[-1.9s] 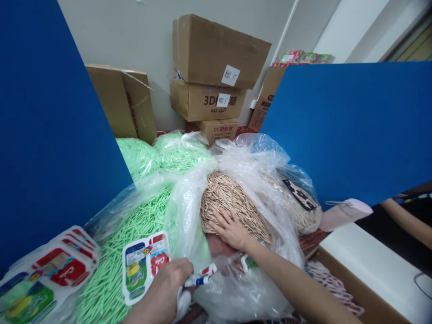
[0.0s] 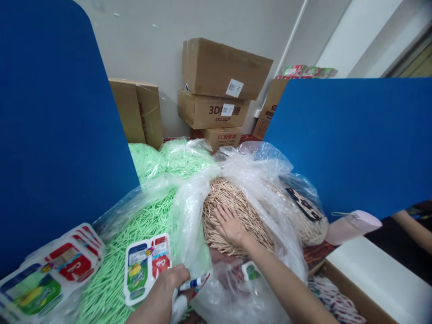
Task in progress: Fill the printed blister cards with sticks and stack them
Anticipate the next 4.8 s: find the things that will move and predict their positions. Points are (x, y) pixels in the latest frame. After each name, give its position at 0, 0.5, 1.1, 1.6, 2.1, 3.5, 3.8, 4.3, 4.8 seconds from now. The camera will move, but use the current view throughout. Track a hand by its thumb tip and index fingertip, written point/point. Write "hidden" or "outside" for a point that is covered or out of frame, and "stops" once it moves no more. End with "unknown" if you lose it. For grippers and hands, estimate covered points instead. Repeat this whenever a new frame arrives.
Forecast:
printed candy pouch card: (194, 283) (190, 281) (194, 299) (192, 302) (194, 299) (190, 289) (192, 288) (185, 288) (164, 313)
bunch of brown sticks: hidden hidden hidden hidden (228, 233) (229, 232) (226, 244) (197, 274) hidden
left hand: (189, 282)/(188, 292) (197, 276)/(197, 275) (208, 317)/(201, 319) (204, 317)/(203, 303) (208, 312)/(207, 300) (197, 298)/(196, 293) (196, 296)/(194, 294) (191, 297)/(188, 299) (161, 300)/(157, 301)
right hand: (214, 227)/(212, 210) (220, 229)/(216, 214) (212, 291)/(210, 295) (224, 245)/(220, 246) (225, 238)/(225, 241) (225, 232)/(220, 234) (222, 246)/(217, 245) (199, 277)/(199, 243) (161, 280)/(167, 261)

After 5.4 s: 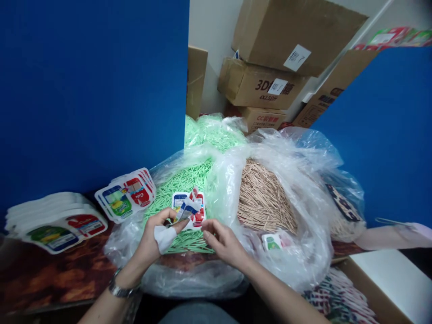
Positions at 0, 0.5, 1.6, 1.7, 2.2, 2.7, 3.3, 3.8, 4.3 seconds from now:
printed candy pouch card: (188, 208) (194, 218) (197, 216) (197, 216) (196, 217) (205, 218) (200, 222) (192, 215) (194, 219)
bunch of green sticks: hidden hidden (225, 215) (226, 213) (226, 210) (235, 197) (222, 205) hidden hidden
left hand: (186, 220)/(178, 226) (193, 227)/(184, 234) (196, 227)/(189, 234) (196, 227)/(190, 234) (196, 228)/(188, 236) (202, 230)/(200, 234) (200, 228)/(200, 232) (191, 229)/(191, 229) (190, 233)/(189, 234)
right hand: (209, 231)/(204, 226) (233, 245)/(231, 247) (224, 219)/(224, 225) (226, 213)/(223, 220) (223, 213)/(222, 218) (231, 197)/(222, 200) (215, 207)/(207, 203) (213, 231)/(209, 232) unknown

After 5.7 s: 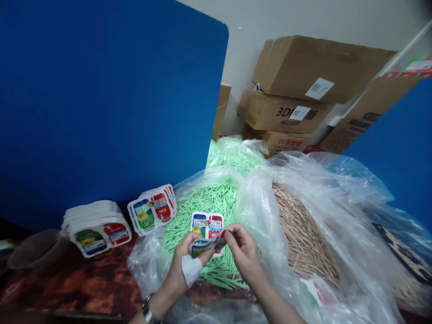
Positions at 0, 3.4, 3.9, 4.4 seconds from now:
printed candy pouch card: (207, 226) hidden hidden (245, 270)
bunch of brown sticks: hidden hidden (313, 234) (309, 241)
right hand: (227, 234)/(225, 236) (298, 233)/(292, 230) (306, 231)/(301, 235) (307, 235)/(302, 239)

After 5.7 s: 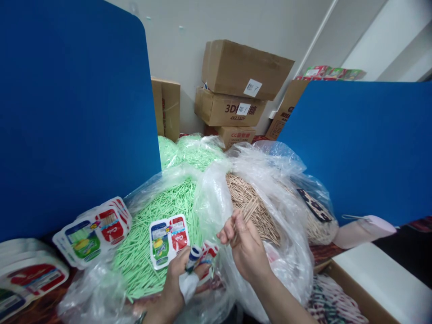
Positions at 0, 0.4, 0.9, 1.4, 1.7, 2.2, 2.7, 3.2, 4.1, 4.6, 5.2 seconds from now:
printed candy pouch card: (202, 259) (205, 256) (204, 255) (201, 253) (196, 254) (186, 260) (164, 240) (172, 243) (173, 238) (175, 244) (174, 255)
bunch of brown sticks: (246, 213) (235, 224) (226, 233) (213, 242) hidden hidden hidden hidden hidden hidden hidden
bunch of green sticks: hidden hidden hidden hidden hidden hidden hidden hidden (198, 247) (210, 225) (178, 247)
left hand: (205, 262)/(202, 263) (204, 262)/(202, 267) (202, 261)/(201, 263) (202, 259)/(200, 263) (202, 260)/(201, 255) (187, 253)/(179, 260) (163, 251)/(154, 259) (173, 255)/(159, 264) (172, 253)/(161, 263) (174, 256)/(164, 265) (176, 259)/(172, 266)
right hand: (239, 215)/(232, 220) (227, 226)/(219, 229) (219, 233)/(210, 235) (217, 238)/(218, 211) (215, 236)/(209, 213) (186, 247)/(195, 250) (191, 241)/(187, 230) (203, 261)/(197, 258) (198, 252)/(197, 253) (207, 227)/(203, 226) (179, 242)/(177, 228)

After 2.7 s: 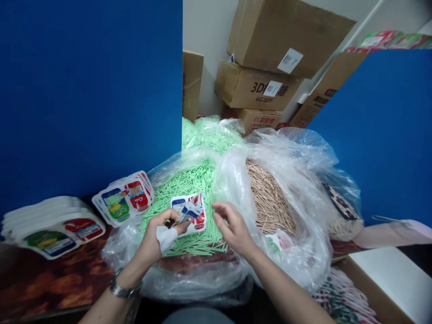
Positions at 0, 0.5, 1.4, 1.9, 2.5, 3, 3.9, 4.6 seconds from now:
printed candy pouch card: (188, 212) (196, 216) (195, 212) (197, 217) (197, 226) (204, 211) (192, 222) (191, 222)
bunch of green sticks: hidden hidden (215, 223) (236, 204) (207, 219) hidden hidden hidden
left hand: (188, 221)/(179, 227) (197, 226)/(184, 232) (195, 225)/(184, 231) (197, 227)/(187, 234) (200, 230)/(196, 235) (188, 222)/(194, 219) (189, 224)/(184, 219) (192, 225)/(191, 214)
right hand: (214, 217)/(210, 206) (218, 236)/(213, 232) (216, 227)/(213, 228) (233, 205)/(227, 205) (209, 215)/(204, 202) (218, 206)/(218, 205) (209, 213)/(209, 216) (207, 213)/(208, 215)

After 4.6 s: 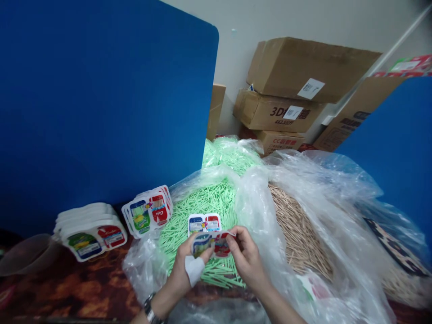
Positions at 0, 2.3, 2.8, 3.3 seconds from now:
printed candy pouch card: (205, 225) (237, 258) (250, 264) (251, 264)
left hand: (213, 248)/(212, 236) (242, 270)/(236, 266) (267, 281)/(253, 273) (265, 278)/(255, 272)
right hand: (230, 238)/(230, 239) (255, 261)/(246, 257) (304, 265)/(297, 242) (300, 258)/(296, 253)

